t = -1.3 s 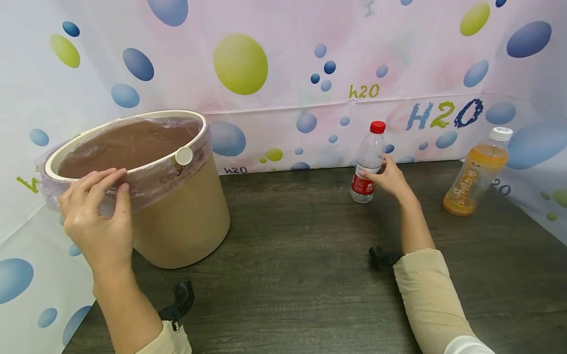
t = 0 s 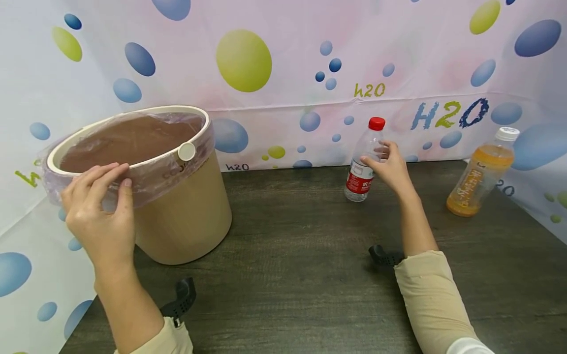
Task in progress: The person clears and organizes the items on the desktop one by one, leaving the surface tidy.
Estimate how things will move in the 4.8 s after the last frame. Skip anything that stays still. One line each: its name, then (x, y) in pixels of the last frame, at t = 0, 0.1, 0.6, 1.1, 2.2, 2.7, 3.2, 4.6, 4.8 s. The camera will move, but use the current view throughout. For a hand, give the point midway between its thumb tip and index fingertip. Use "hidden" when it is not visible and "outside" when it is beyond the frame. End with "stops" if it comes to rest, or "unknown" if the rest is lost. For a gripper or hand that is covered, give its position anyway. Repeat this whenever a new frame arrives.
clear water bottle with red cap and red label: (365, 161) (362, 162) (351, 163) (338, 165) (315, 163) (310, 158) (305, 145) (279, 105) (275, 97)
right hand: (372, 149) (369, 149) (357, 150) (344, 152) (326, 151) (320, 144) (318, 133) (305, 94) (302, 87)

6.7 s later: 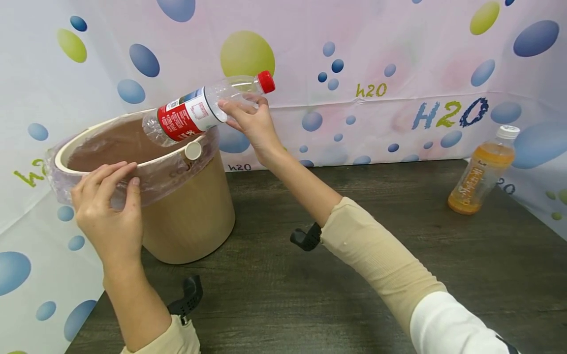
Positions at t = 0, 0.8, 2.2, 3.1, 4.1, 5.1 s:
clear water bottle with red cap and red label: (206, 108) (190, 117) (183, 121) (181, 138) (186, 133) (186, 133)
right hand: (232, 98) (209, 101) (192, 110) (203, 109) (345, 118) (534, 124)

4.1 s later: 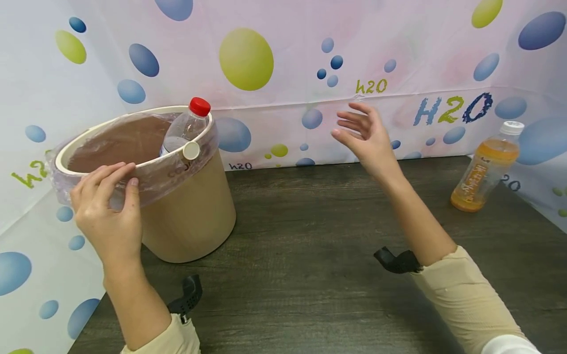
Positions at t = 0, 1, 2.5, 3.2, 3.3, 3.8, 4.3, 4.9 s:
orange-labeled drink bottle with white cap: (485, 169) (485, 169) (487, 169) (458, 161) (452, 160) (425, 162) (410, 163) (385, 165)
right hand: (342, 117) (537, 120) (503, 157) (472, 147) (464, 147) (435, 149) (418, 151) (392, 155)

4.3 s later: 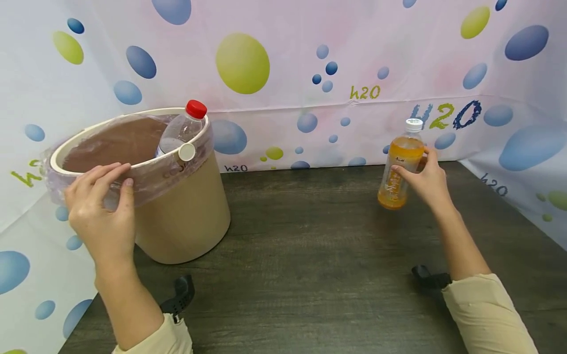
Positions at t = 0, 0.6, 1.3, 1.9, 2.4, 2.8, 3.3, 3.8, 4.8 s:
orange-labeled drink bottle with white cap: (401, 167) (377, 169) (343, 166) (317, 155) (301, 138) (287, 129) (272, 112) (252, 101) (208, 106)
right hand: (409, 156) (384, 159) (349, 156) (324, 144) (308, 127) (297, 115) (287, 97) (274, 82) (227, 85)

